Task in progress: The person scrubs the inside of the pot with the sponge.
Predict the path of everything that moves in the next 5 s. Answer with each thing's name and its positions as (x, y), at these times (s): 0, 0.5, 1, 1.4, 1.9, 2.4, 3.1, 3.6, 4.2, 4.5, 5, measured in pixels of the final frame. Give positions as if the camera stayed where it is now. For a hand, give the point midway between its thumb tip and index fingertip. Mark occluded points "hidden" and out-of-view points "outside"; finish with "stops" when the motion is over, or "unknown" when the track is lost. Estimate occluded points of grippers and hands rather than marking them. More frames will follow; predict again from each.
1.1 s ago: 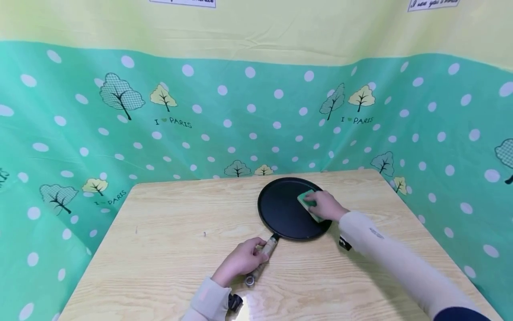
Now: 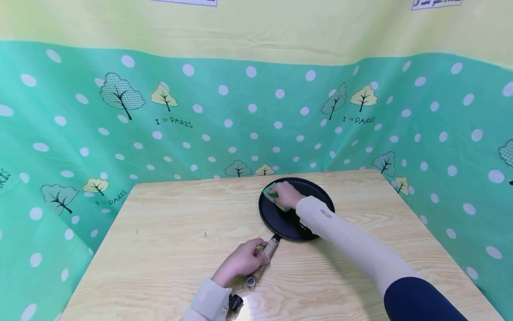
green sponge: (274, 195) (308, 194) (306, 215) (278, 217) (276, 195) (308, 194) (291, 220) (272, 203) (303, 191) (312, 203) (289, 218)
right hand: (268, 196) (300, 195) (300, 219) (274, 225) (270, 196) (300, 195) (286, 228) (267, 207) (297, 192) (306, 204) (285, 225)

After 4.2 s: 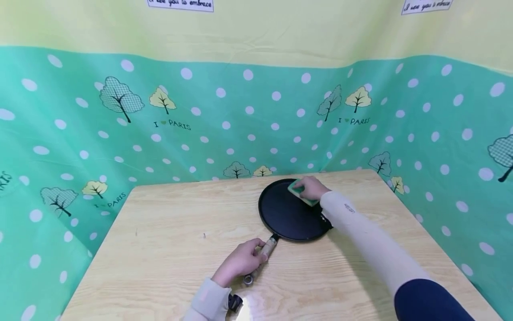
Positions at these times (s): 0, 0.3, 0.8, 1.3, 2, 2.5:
green sponge: (301, 192) (310, 203) (287, 218) (269, 211) (271, 210) (303, 184)
right hand: (294, 192) (304, 204) (283, 225) (265, 218) (267, 216) (299, 182)

